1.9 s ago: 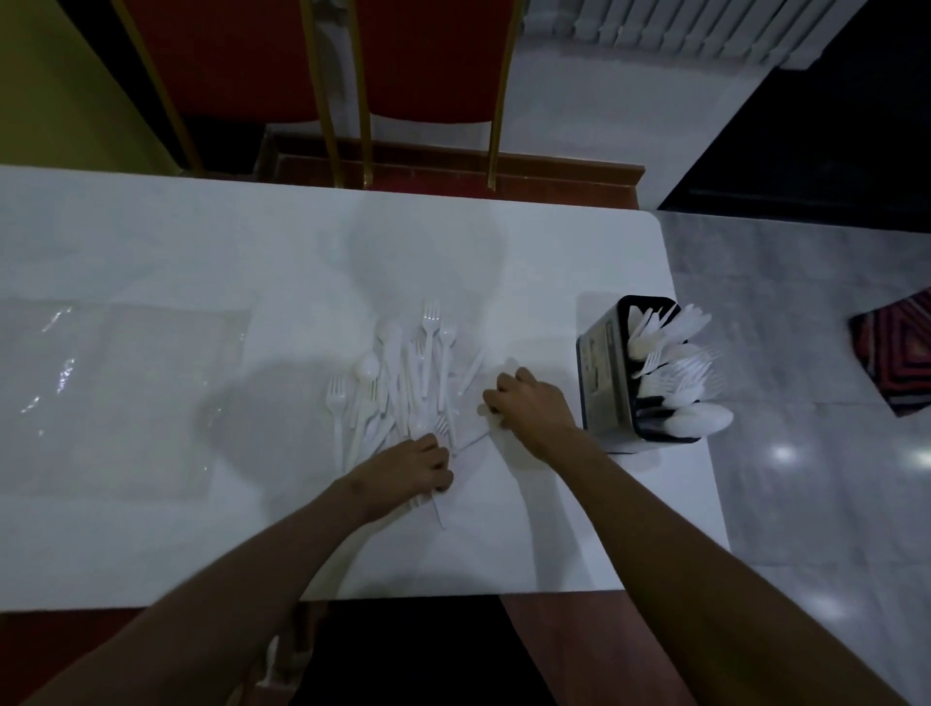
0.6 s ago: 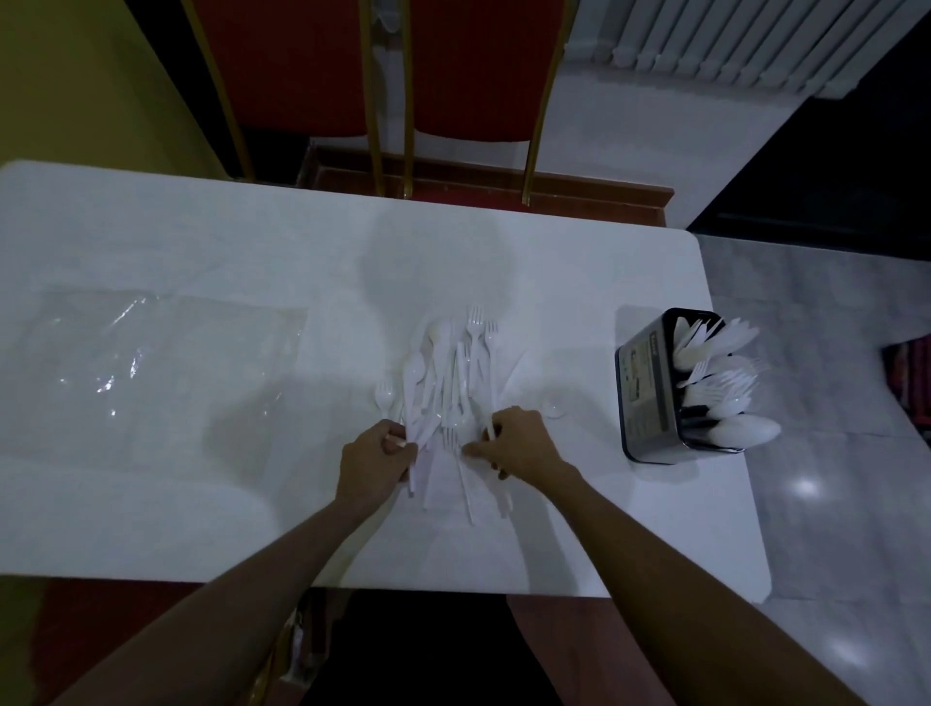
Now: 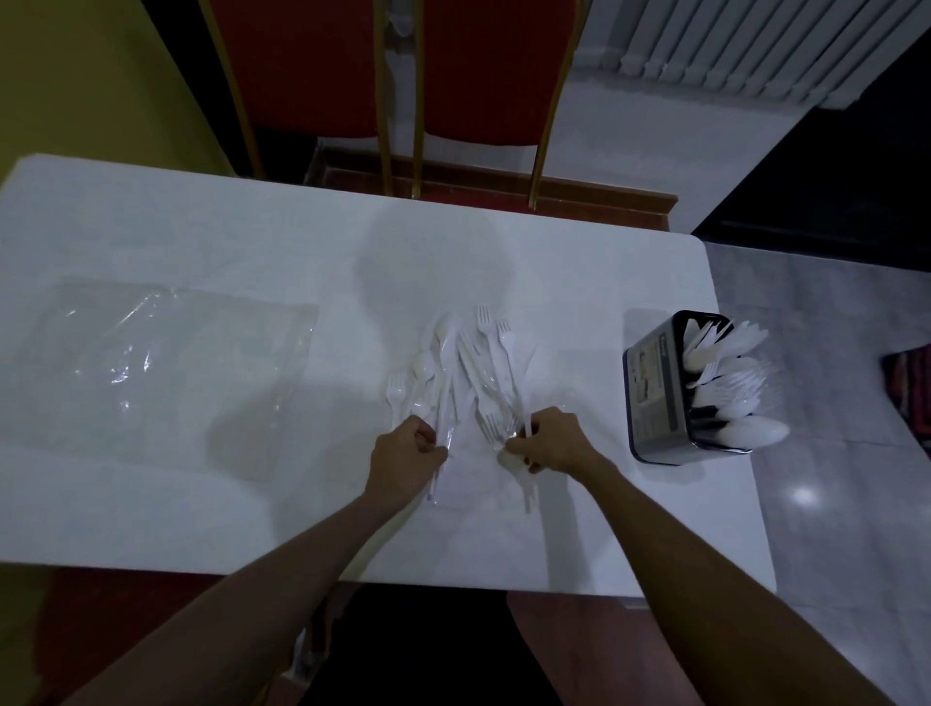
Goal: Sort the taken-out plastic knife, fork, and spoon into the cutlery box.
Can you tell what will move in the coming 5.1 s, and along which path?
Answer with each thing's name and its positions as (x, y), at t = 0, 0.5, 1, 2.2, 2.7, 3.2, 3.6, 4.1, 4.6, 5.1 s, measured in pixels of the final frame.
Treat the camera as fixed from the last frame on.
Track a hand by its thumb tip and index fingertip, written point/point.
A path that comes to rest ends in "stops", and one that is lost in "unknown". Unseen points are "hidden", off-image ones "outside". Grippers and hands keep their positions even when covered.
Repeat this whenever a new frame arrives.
bunch of white plastic knives: (521, 434) (545, 431) (518, 371) (523, 386) (531, 381) (533, 372) (563, 359) (864, 299) (805, 317) (773, 319)
bunch of white plastic knives: (439, 426) (443, 416) (445, 412) (440, 426) (451, 440) (429, 455) (438, 394) (632, 263) (705, 303) (718, 322)
left hand: (442, 452)/(433, 446) (452, 430)/(440, 438) (449, 414)/(438, 428) (449, 454)/(437, 457) (462, 462)/(439, 453) (434, 473)/(416, 474) (455, 402)/(459, 404) (667, 299)/(659, 293) (728, 333)/(700, 340) (705, 345)/(694, 352)
right hand: (509, 446)/(529, 449) (539, 461)/(547, 454) (501, 384)/(514, 386) (516, 394)/(532, 401) (523, 396)/(528, 392) (510, 402)/(515, 390) (534, 384)/(543, 377) (799, 313)/(805, 309) (769, 336)/(773, 332) (745, 332)/(755, 348)

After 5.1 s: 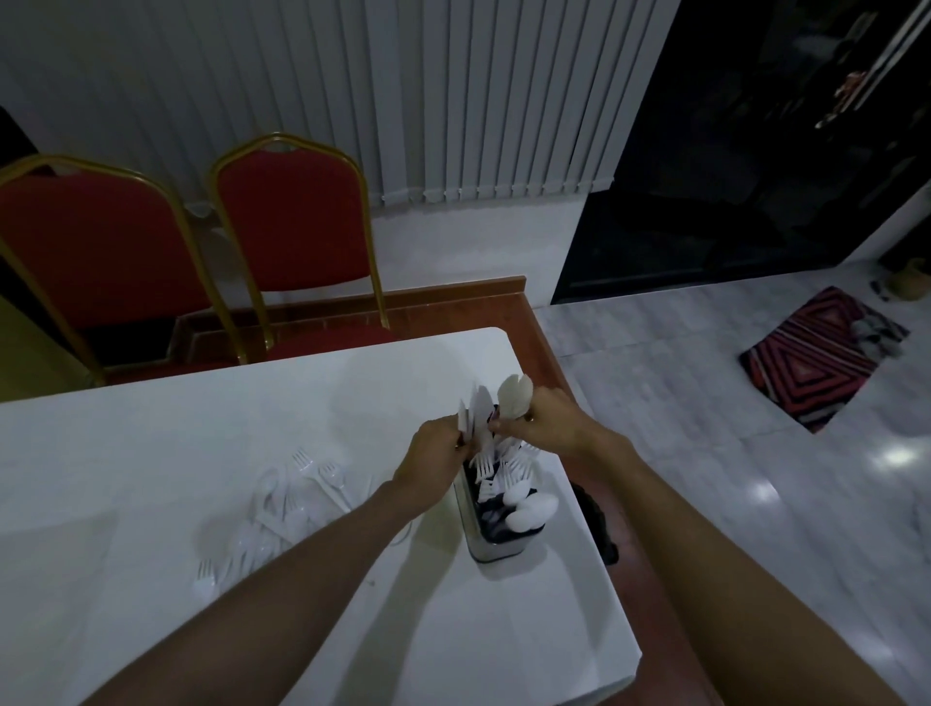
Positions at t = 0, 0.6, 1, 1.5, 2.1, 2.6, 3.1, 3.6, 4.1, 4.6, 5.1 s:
bunch of white plastic knives: (512, 405) (496, 426) hidden hidden hidden hidden hidden hidden hidden hidden hidden
small bunch of white plastic knives: hidden hidden hidden hidden hidden hidden hidden (274, 540) (266, 541) (290, 528) (277, 548)
left hand: (471, 442)/(467, 451) (462, 433)/(468, 438) (446, 455)/(456, 433) (356, 471)/(364, 447) (224, 648)/(184, 670) (181, 619)/(172, 624) (189, 593)/(168, 592) (219, 562)/(207, 573) (182, 569)/(174, 583) (189, 575)/(196, 569) (198, 578)/(198, 578)
right hand: (491, 424)/(510, 433) (481, 395)/(471, 381) (489, 418)/(475, 390) (420, 415)/(417, 388) (308, 620)/(277, 589) (326, 582)/(316, 568) (297, 565)/(297, 556) (259, 554)/(285, 556) (266, 568)/(281, 561) (286, 542)/(300, 540) (278, 556)/(285, 570)

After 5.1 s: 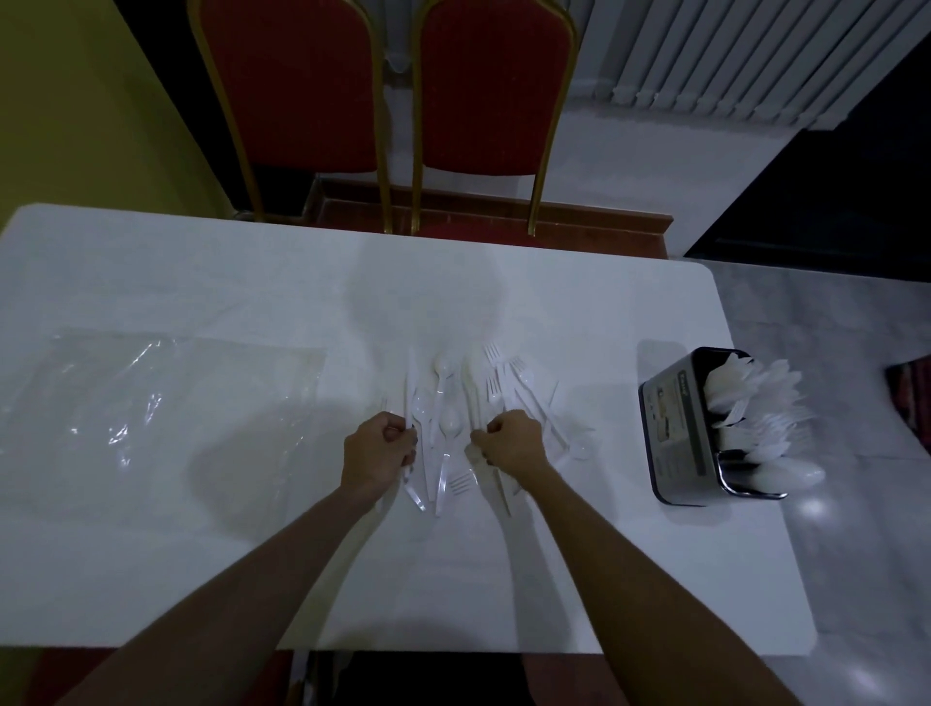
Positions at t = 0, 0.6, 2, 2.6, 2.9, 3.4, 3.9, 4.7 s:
small bunch of white plastic knives: (482, 429) (522, 412) (556, 424) (598, 418) (591, 427) (603, 422) (766, 309) (841, 330)
white plastic knife: (409, 410) (455, 409) (471, 394) (451, 375) (446, 394) (432, 398) (564, 280) (723, 358)
left hand: (411, 435)/(411, 435) (465, 428)/(456, 427) (472, 414)/(479, 405) (463, 410)/(450, 407) (461, 428)/(450, 427) (440, 426)/(437, 418) (586, 322)/(579, 309) (721, 384)/(723, 385)
right hand: (478, 437)/(490, 452) (517, 433)/(518, 434) (544, 454)/(566, 467) (583, 448)/(583, 458) (574, 459)/(570, 461) (572, 462)/(575, 456) (692, 356)/(701, 350) (790, 377)/(791, 371)

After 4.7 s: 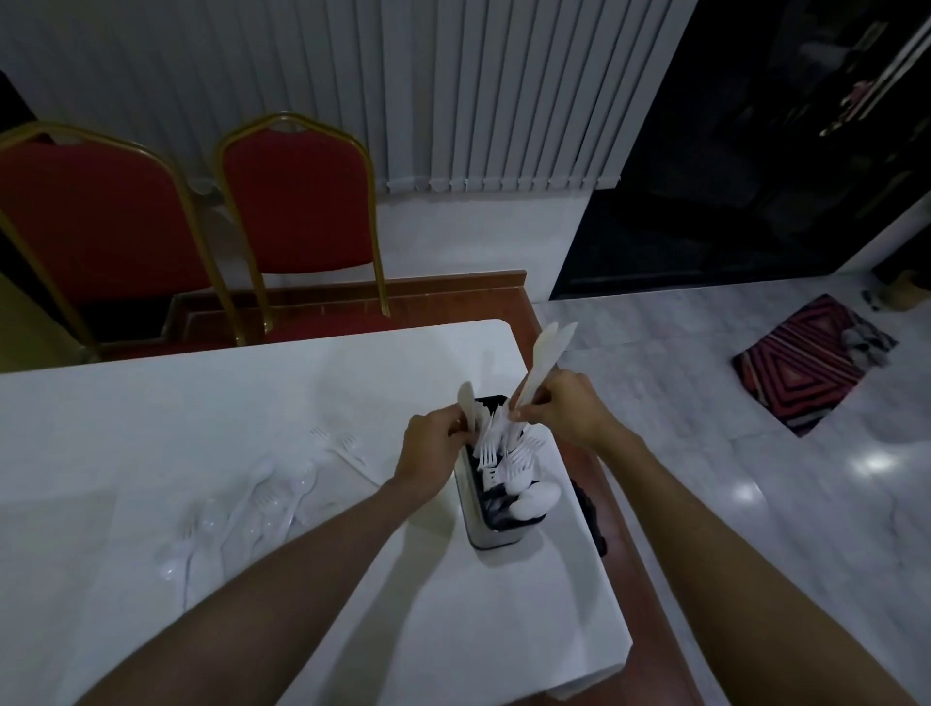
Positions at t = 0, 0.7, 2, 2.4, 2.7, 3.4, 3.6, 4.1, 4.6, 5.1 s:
small bunch of white plastic knives: (538, 368) (537, 386) (506, 411) (487, 421) hidden hidden hidden hidden hidden hidden
bunch of white plastic forks: hidden hidden hidden hidden hidden hidden hidden (296, 542) (334, 530) (344, 533)
pair of white plastic forks: hidden hidden hidden hidden hidden (180, 565) (180, 565) (182, 571) (201, 546) (198, 530)
left hand: (467, 433)/(471, 434) (463, 427)/(462, 430) (472, 417)/(466, 418) (468, 435)/(463, 439) (429, 447)/(439, 424) (193, 593)/(179, 588) (188, 616)/(160, 620) (194, 605)/(182, 608) (204, 565)/(197, 557) (250, 578)/(230, 583)
right hand: (511, 416)/(513, 410) (509, 416)/(512, 413) (509, 391)/(507, 404) (503, 414)/(499, 381) (491, 395)/(491, 362) (304, 555)/(317, 555) (280, 573)/(298, 558) (296, 539)/(311, 531) (324, 520)/(340, 530) (336, 508)/(347, 515)

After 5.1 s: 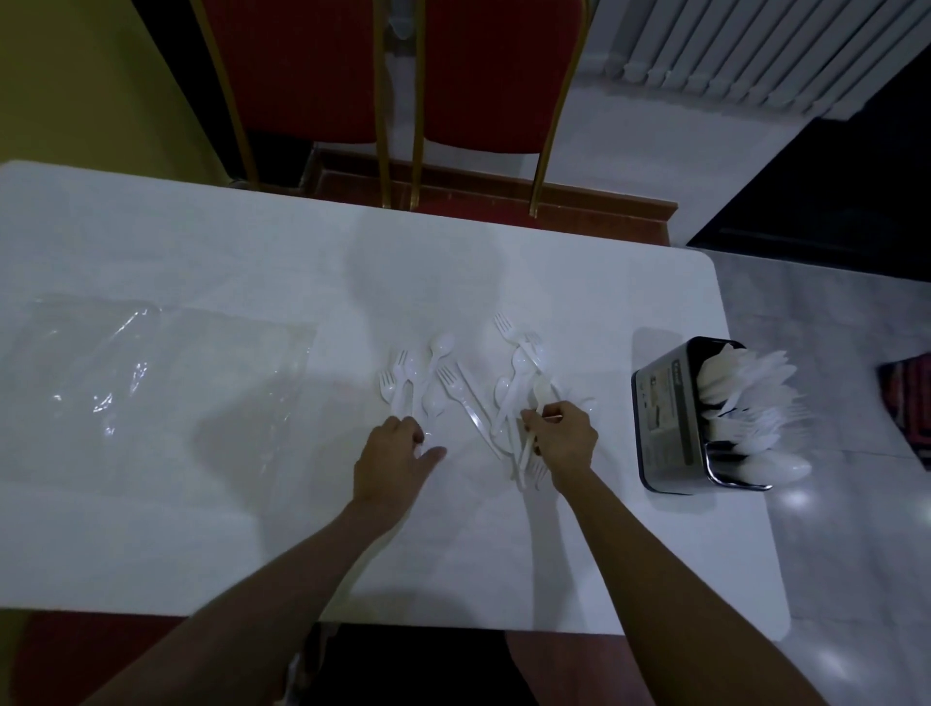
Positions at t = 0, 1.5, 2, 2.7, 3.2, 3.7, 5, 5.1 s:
bunch of white plastic forks: (528, 434) (551, 344) (561, 358) (563, 413) (517, 422) (541, 379) (494, 408) (496, 409)
pair of white plastic forks: (399, 390) (399, 390) (399, 390) (399, 390) (399, 390) (406, 404) (374, 430) (378, 430)
left hand: (440, 447)/(421, 446) (443, 427)/(438, 424) (457, 418)/(447, 414) (517, 434)/(504, 447) (463, 419)/(455, 435) (401, 413)/(393, 420) (389, 437)/(376, 443) (393, 438)/(380, 442)
right hand: (523, 408)/(534, 418) (550, 368)/(563, 368) (553, 370)/(564, 383) (549, 432)/(566, 436) (550, 422)/(529, 417) (540, 398)/(562, 399) (486, 422)/(504, 418) (483, 421)/(501, 418)

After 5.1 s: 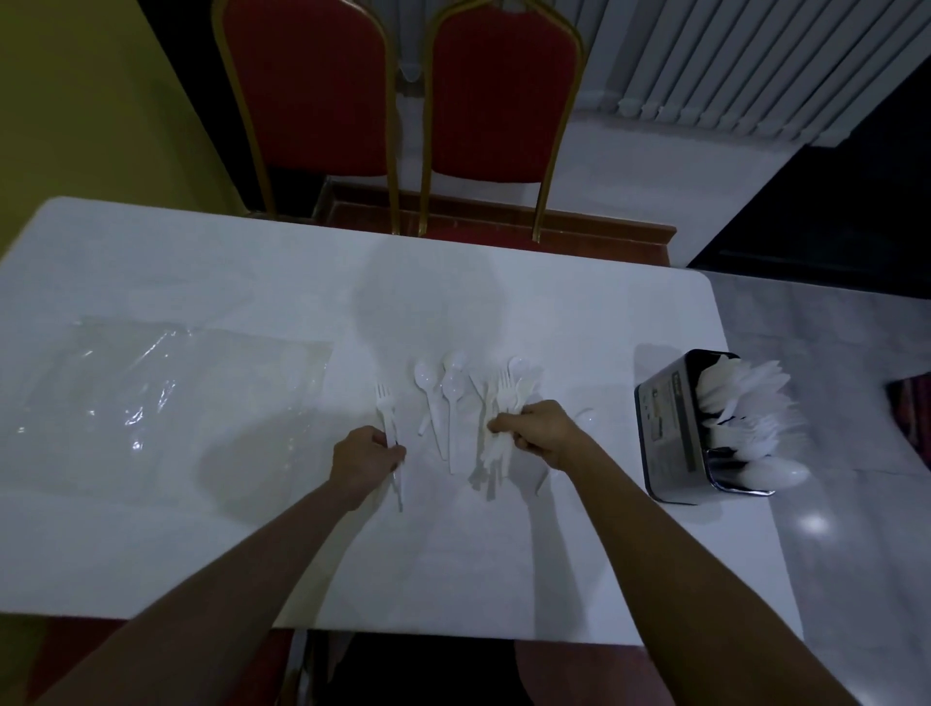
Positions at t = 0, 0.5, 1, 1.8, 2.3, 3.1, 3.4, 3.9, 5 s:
bunch of white plastic forks: (503, 419) (497, 439) (512, 458) (844, 397) (821, 383) (787, 395) (754, 398) (774, 416) (761, 426)
pair of white plastic forks: (391, 441) (426, 444) (408, 454) (660, 371) (720, 383) (719, 369) (717, 371) (737, 389) (727, 422)
left hand: (405, 449)/(393, 453) (435, 443)/(435, 447) (420, 446)/(422, 443) (673, 386)/(665, 382) (731, 407)/(707, 420) (728, 398)/(712, 407) (727, 404)/(705, 412) (727, 413)/(715, 423) (693, 424)/(687, 421)
right hand: (491, 432)/(509, 428) (484, 448)/(492, 449) (501, 468)/(505, 462) (784, 407)/(807, 401) (776, 403)/(820, 414) (755, 417)/(777, 414) (731, 420)/(753, 415) (745, 448)/(798, 429) (776, 406)/(779, 384)

